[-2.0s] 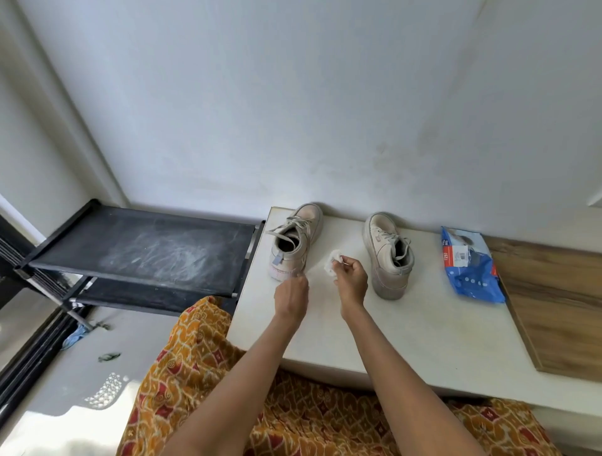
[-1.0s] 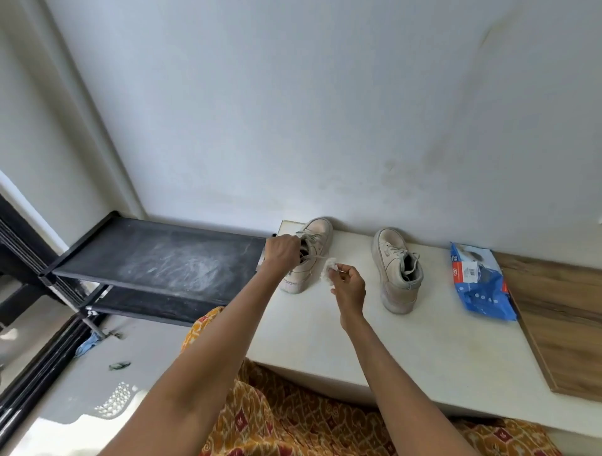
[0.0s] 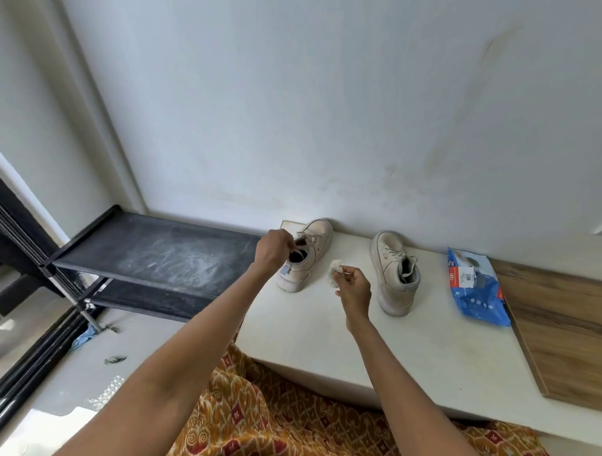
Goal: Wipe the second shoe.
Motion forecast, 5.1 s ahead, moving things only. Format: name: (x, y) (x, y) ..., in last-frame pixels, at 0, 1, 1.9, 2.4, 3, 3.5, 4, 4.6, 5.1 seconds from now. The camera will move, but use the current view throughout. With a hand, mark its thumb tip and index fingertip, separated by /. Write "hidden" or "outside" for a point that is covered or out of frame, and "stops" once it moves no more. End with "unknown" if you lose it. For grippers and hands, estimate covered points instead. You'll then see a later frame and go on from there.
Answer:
beige high-top sneaker: (306, 254) (324, 271) (325, 266) (325, 264) (324, 264) (325, 266) (326, 264) (332, 271) (325, 270)
crumpled white wet wipe: (335, 273) (345, 286) (331, 291) (326, 296) (327, 297) (344, 288) (336, 281) (357, 274) (308, 274)
left hand: (287, 248)/(294, 249) (315, 279)/(322, 273) (319, 283)/(319, 280) (316, 285)/(318, 279) (318, 284)/(319, 280) (318, 282)/(319, 280) (319, 282)/(320, 279) (309, 277)/(311, 276) (293, 281)/(291, 272)
right hand: (335, 270)/(338, 270) (348, 287)/(349, 286) (335, 293)/(336, 294) (321, 295)/(326, 295) (329, 298)/(332, 295) (346, 291)/(347, 288) (340, 286)/(340, 280) (361, 276)/(360, 272) (308, 284)/(304, 278)

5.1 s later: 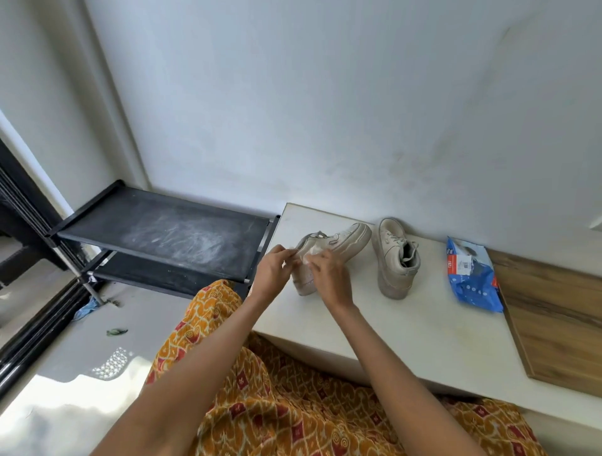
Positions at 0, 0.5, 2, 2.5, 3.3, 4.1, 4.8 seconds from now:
beige high-top sneaker: (329, 251) (325, 248) (331, 261) (325, 253) (323, 250) (332, 253) (319, 262)
crumpled white wet wipe: (313, 254) (307, 254) (336, 242) (323, 256) (302, 266) (316, 247) (338, 259)
left hand: (298, 260)/(296, 252) (297, 258)/(293, 251) (308, 265)/(304, 260) (297, 258)/(295, 254) (294, 259)/(290, 253) (301, 253)/(302, 248) (286, 266)/(290, 261)
right hand: (313, 264)/(309, 258) (311, 266)/(306, 259) (341, 260)/(330, 248) (333, 268)/(323, 259) (316, 275)/(305, 276) (315, 253)/(312, 251) (340, 264)/(338, 263)

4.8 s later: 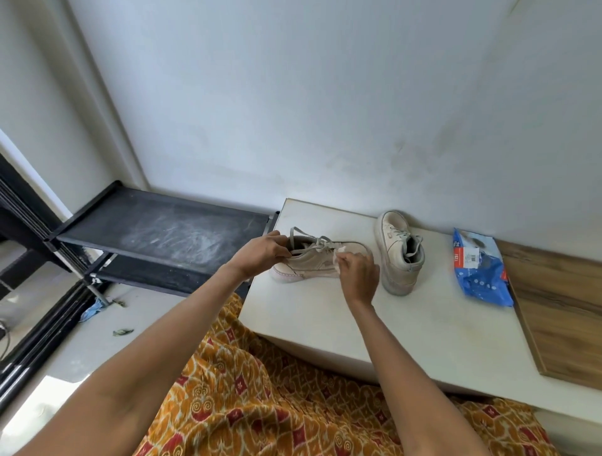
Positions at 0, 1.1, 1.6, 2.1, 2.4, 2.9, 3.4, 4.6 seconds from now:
crumpled white wet wipe: (339, 256) (369, 238) (356, 251) (348, 253) (348, 253) (346, 252) (353, 242) (350, 260)
left hand: (285, 265)/(288, 260) (282, 253)/(283, 249) (287, 252)/(285, 252) stops
right hand: (340, 261)/(338, 260) (375, 244)/(368, 237) (371, 255)/(357, 249) (357, 262)/(350, 244) (352, 262)/(352, 252) (340, 262)/(345, 249) (358, 240)/(355, 252) (347, 286)/(347, 256)

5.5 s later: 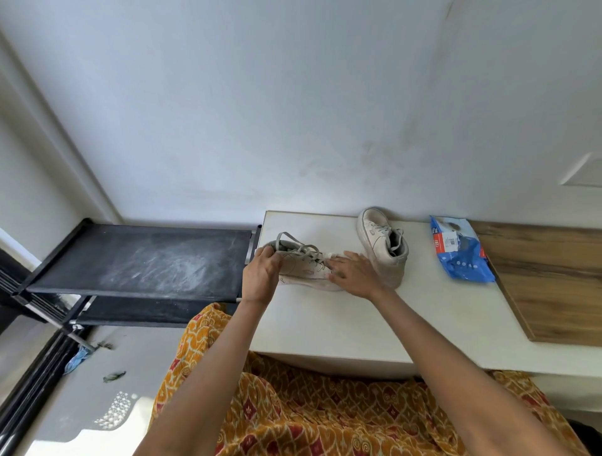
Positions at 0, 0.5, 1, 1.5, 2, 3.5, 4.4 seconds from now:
crumpled white wet wipe: (331, 262) (333, 264) (334, 266) (336, 268) (348, 268) (342, 268) hidden
left hand: (279, 262)/(280, 262) (279, 262)/(280, 263) (278, 263)/(278, 265) (279, 264)/(280, 267) (278, 267)/(279, 270) (278, 282)/(284, 261) (310, 276)/(313, 272)
right hand: (327, 274)/(325, 258) (335, 263)/(330, 267) (336, 266)/(328, 266) (346, 276)/(337, 272) (355, 266)/(347, 266) stops

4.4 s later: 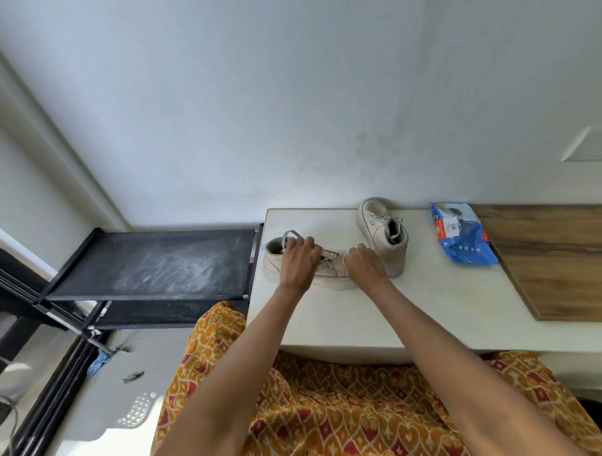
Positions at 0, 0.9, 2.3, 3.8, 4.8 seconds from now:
beige high-top sneaker: (316, 264) (310, 266) (319, 262) (327, 276) (326, 276)
crumpled white wet wipe: hidden hidden hidden (334, 297) (330, 310)
left hand: (311, 270)/(314, 265) (272, 246)/(285, 247) (302, 255)/(305, 244) (324, 249)/(323, 246) (323, 249)/(325, 245)
right hand: (358, 258)/(350, 259) (358, 257)/(349, 256) (340, 258)/(332, 260) (341, 295)/(347, 300) (337, 314)/(328, 314)

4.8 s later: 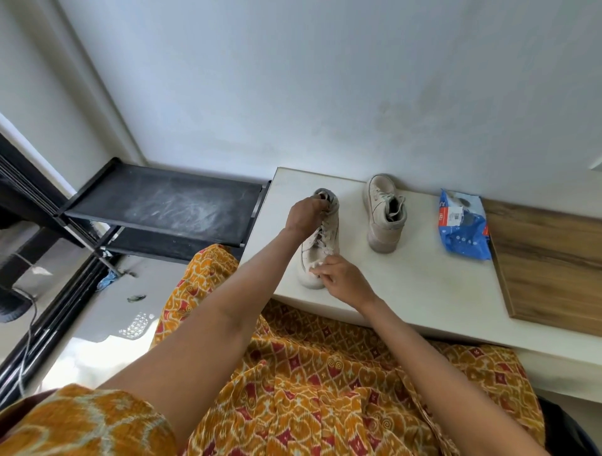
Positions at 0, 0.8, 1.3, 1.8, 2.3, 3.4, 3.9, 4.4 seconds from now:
beige high-top sneaker: (319, 240) (316, 228) stops
crumpled white wet wipe: (315, 270) (312, 252) (309, 242) (316, 265) (302, 255) (299, 257) (330, 262) (319, 241)
left hand: (321, 214)/(324, 210) (317, 223)/(320, 198) (313, 218)/(323, 196) (312, 217)/(322, 195) (311, 217)/(321, 195) (306, 217)/(322, 195) (306, 219)/(322, 197) (319, 208)/(318, 199)
right hand: (321, 274)/(313, 274) (315, 248)/(313, 248) (315, 242)/(314, 242) (311, 267)/(308, 243) (299, 286)/(299, 263) (305, 290)/(300, 265) (336, 293)/(331, 269) (315, 259)/(314, 245)

